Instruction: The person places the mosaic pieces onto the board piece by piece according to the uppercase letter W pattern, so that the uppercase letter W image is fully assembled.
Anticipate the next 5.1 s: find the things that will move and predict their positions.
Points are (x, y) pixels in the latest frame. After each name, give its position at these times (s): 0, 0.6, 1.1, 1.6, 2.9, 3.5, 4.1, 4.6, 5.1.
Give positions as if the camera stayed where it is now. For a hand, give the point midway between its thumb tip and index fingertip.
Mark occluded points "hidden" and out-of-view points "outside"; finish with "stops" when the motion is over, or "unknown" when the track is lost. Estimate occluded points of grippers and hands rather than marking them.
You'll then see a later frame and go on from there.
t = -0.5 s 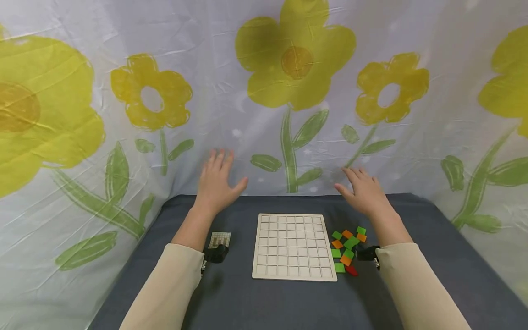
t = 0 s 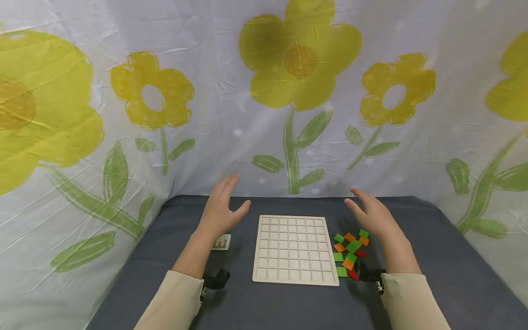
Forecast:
green square tile: (364, 234) (364, 234) (364, 234) (361, 231) (361, 221) (345, 218) (324, 223) (312, 233) (311, 236)
left hand: (239, 188) (244, 209) (252, 227) (255, 245) (255, 249) stops
right hand: (340, 194) (352, 212) (355, 229) (356, 230) (356, 223) (339, 221) (320, 225) (308, 233) (306, 236)

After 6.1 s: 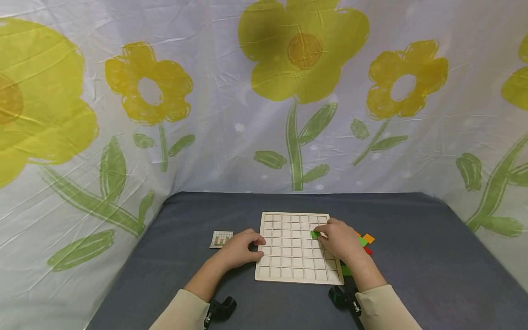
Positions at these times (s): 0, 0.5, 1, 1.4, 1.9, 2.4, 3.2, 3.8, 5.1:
right hand: (309, 235) (310, 233) (307, 234) (308, 234) (306, 234) (315, 226) (338, 220) (359, 230) (370, 231)

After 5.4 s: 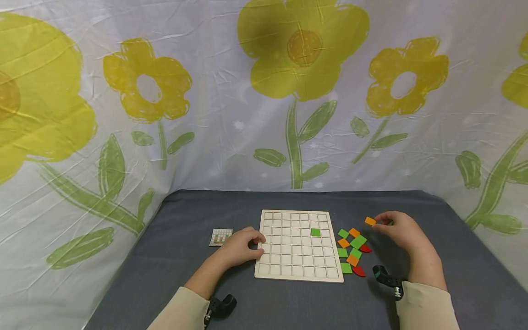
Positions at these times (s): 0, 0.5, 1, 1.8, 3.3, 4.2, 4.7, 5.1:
orange square tile: (370, 221) (357, 216) (343, 219) (332, 223) (318, 240) stops
right hand: (365, 223) (353, 218) (338, 220) (327, 224) (313, 239) (312, 238) (312, 233) (313, 231)

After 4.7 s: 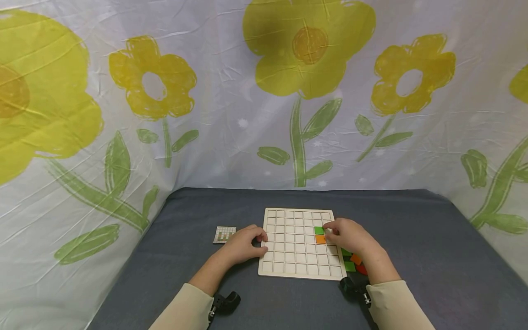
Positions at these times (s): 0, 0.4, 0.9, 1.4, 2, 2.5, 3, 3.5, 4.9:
green square tile: (347, 232) (347, 232) (347, 232) (347, 232) (347, 231) (346, 226) (342, 224) (333, 227) (322, 247)
right hand: (315, 232) (317, 230) (330, 227) (338, 228) (341, 229) (340, 227) (335, 226) (327, 229) (315, 246)

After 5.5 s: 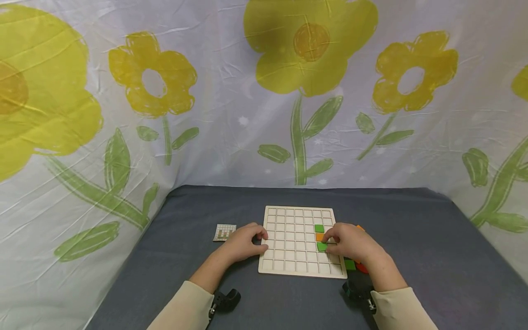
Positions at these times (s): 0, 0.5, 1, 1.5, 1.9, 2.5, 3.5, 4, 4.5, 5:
red quarter-circle tile: (369, 246) (369, 246) (369, 246) (369, 246) (369, 246) (368, 244) (369, 234) (356, 232) (337, 240) (328, 249)
right hand: (317, 245) (316, 246) (322, 239) (338, 231) (354, 234) (360, 246) (360, 232) (347, 227) (331, 238) (322, 246)

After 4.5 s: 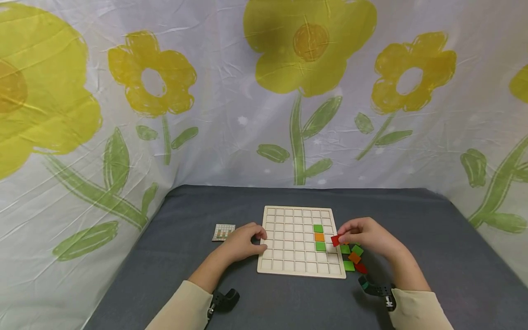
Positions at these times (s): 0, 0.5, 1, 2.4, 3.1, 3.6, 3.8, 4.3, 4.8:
red quarter-circle tile: (336, 240) (327, 249) (323, 256) stops
right hand: (330, 237) (321, 246) (318, 251) (315, 250) (339, 226) (352, 229) (353, 230) (355, 233) (355, 235)

